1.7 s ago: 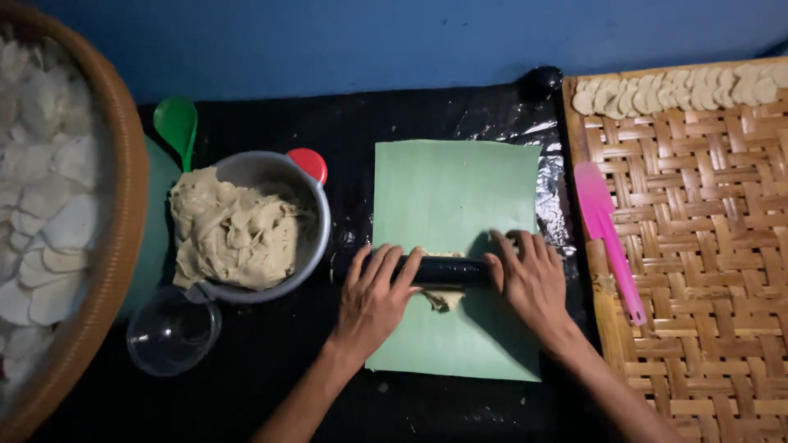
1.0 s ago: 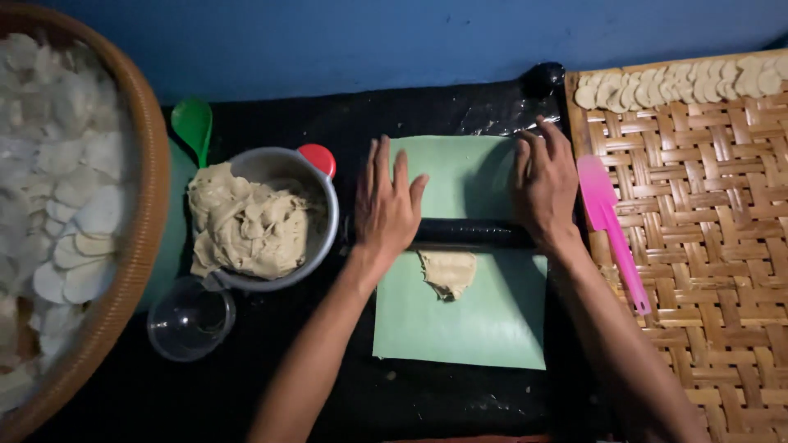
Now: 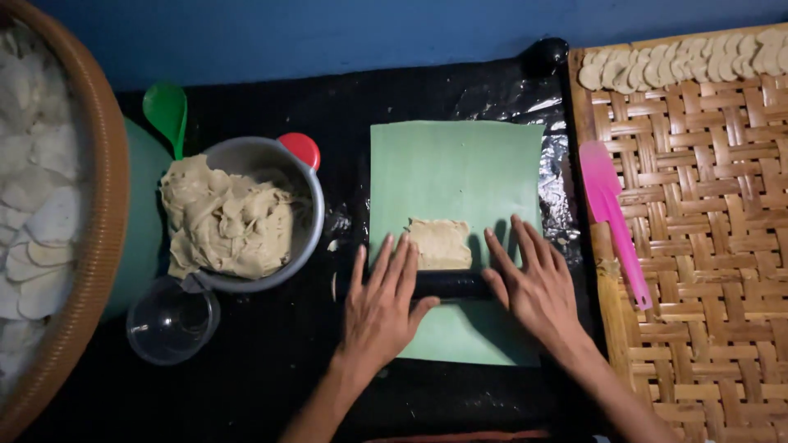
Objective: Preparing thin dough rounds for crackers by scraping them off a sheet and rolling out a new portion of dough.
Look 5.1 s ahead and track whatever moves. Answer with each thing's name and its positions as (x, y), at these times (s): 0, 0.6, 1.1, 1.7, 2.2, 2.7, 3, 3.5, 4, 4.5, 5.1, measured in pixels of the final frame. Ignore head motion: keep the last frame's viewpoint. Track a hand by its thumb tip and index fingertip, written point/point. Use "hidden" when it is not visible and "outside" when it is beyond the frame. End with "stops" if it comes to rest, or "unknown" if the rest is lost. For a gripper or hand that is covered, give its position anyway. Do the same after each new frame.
black rolling pin: (451, 285) (455, 307) (450, 245) (453, 274) (450, 242) (451, 241) (451, 259) (456, 237) (458, 283) (458, 224) (466, 288)
left hand: (437, 298)/(410, 243) (416, 324)/(413, 290) (425, 264)/(410, 217) (415, 317)/(411, 274) (422, 216)/(405, 191) (419, 223)/(399, 181) (424, 267)/(401, 223) (422, 218)/(401, 173) (419, 312)/(408, 266) (430, 154)/(399, 116) (427, 297)/(405, 249)
right hand: (487, 271)/(490, 229) (521, 330)/(506, 284) (478, 255)/(496, 203) (495, 317)/(503, 268) (488, 208)/(500, 172) (496, 225)/(509, 185) (495, 272)/(512, 229) (494, 214)/(520, 170) (500, 314)/(520, 269) (497, 161)/(521, 125) (483, 338)/(515, 267)

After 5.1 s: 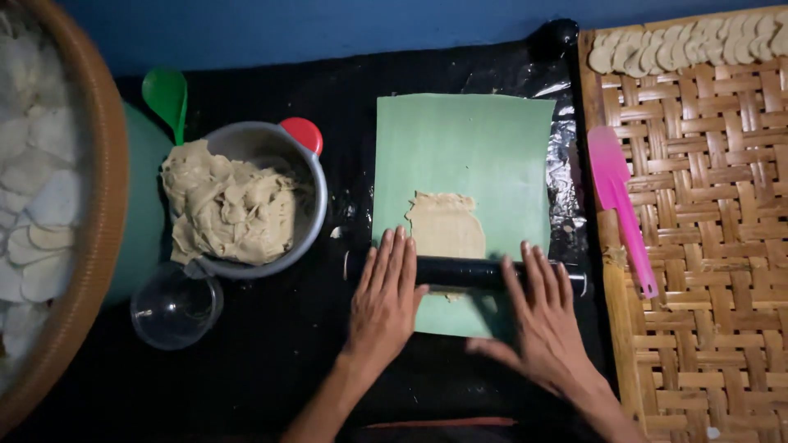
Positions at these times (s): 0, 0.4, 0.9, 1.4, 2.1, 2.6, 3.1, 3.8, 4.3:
black rolling pin: (465, 274) (457, 240) (455, 241) (465, 287) (447, 277) (456, 262) (452, 225) (451, 219) (452, 170)
light green sheet: (462, 217) (446, 195) (444, 180) (444, 180) (451, 214) (457, 245) stops
flattened piece of dough: (446, 240) (435, 221) (436, 215) (436, 215) (442, 254) (444, 275) stops
left hand: (426, 284)/(404, 236) (426, 240)/(413, 204) (414, 209)/(390, 167) (404, 308)/(404, 269) (403, 304)/(392, 271) (421, 269)/(405, 225) (427, 181)/(391, 136) (425, 209)/(401, 169) (419, 99)/(392, 65)
right hand: (482, 325)/(515, 253) (484, 284)/(499, 207) (495, 203)/(515, 160) (526, 327)/(524, 279) (513, 354)/(489, 317) (485, 268)/(493, 225) (480, 177)/(492, 135) (463, 216)/(475, 170) (473, 89)/(483, 55)

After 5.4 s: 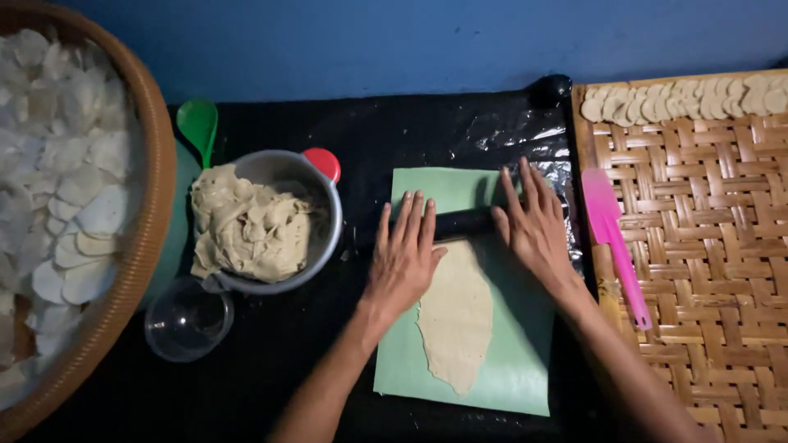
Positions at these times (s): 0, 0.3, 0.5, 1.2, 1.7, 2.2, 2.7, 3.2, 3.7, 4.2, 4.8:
black rolling pin: (461, 224) (466, 252) (468, 247) (464, 265) (469, 316) (396, 243) (409, 256) (409, 248) (403, 238) (378, 226) (358, 231)
light green sheet: (468, 288) (468, 288) (468, 288) (468, 288) (463, 288) (459, 262) stops
flattened piece of dough: (456, 309) (456, 309) (456, 309) (456, 309) (448, 307) (444, 285) stops
pink spatula: (614, 246) (614, 246) (614, 246) (614, 246) (614, 246) (614, 246) (614, 246) (614, 246) (614, 246) (611, 256) (543, 248)
left hand: (444, 248)/(429, 201) (446, 300)/(439, 262) (446, 246)/(425, 209) (435, 287)/(421, 242) (434, 343)/(428, 304) (375, 306)/(351, 286) (389, 308)/(364, 287) (386, 300)/(364, 281) (386, 291)/(362, 273) (373, 288)/(345, 265) (417, 309)/(387, 274)
right hand: (498, 208)/(509, 169) (512, 278)/(524, 237) (504, 239)/(516, 201) (508, 298)/(524, 258) (493, 424)/(485, 389) (476, 389)/(478, 363) (475, 389)/(478, 363) (472, 389)/(470, 357) (491, 378)/(492, 348) (619, 319)/(641, 311) (562, 322)/(570, 310)

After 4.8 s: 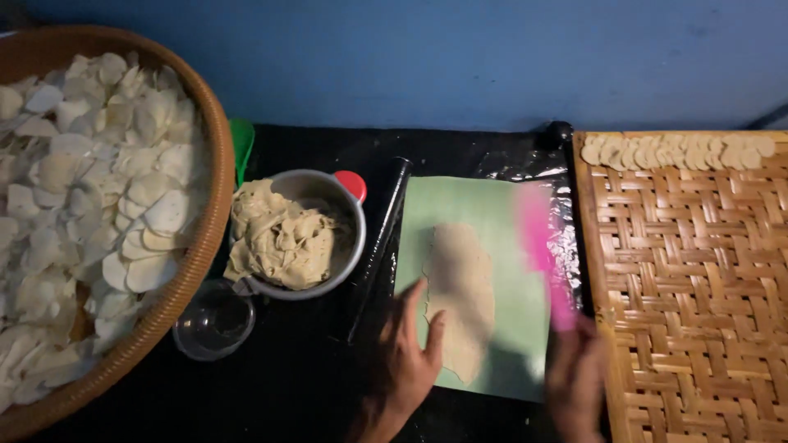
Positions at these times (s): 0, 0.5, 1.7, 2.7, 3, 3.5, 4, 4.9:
light green sheet: (472, 284) (472, 284) (472, 284) (472, 284) (474, 275) (477, 227) stops
flattened piece of dough: (459, 300) (459, 300) (459, 300) (459, 300) (463, 293) (464, 242) stops
pink spatula: (548, 265) (320, 238) (308, 255) (336, 277) (418, 291) (458, 316) (453, 322) (503, 334)
small lump of dough: hidden hidden hidden (373, 225) (454, 250) (503, 279) (509, 300) (507, 301)
left hand: (437, 309)/(410, 275) (311, 264)/(303, 258) (336, 255)/(319, 252) (337, 258)/(333, 283) (414, 285)/(414, 295) (459, 324)/(457, 302) (443, 339)/(473, 303) (498, 353)/(495, 345)
right hand: (569, 332)/(575, 322) (378, 255)/(390, 231) (345, 258)/(357, 218) (398, 306)/(396, 266) (551, 393)/(531, 362) (522, 335)/(518, 320) (527, 344)/(521, 323) (529, 347)/(530, 332)

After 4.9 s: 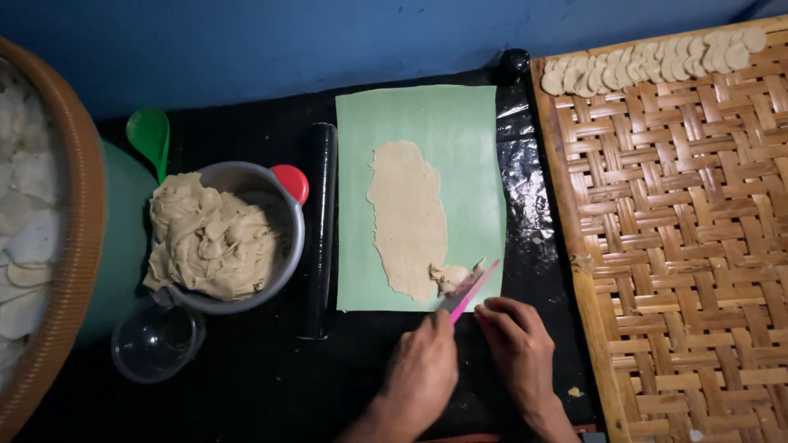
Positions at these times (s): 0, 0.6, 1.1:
pink spatula: (451, 314) (453, 349) (301, 273)
left hand: (449, 333)/(447, 324) (457, 339)/(454, 352) (315, 293)/(301, 278)

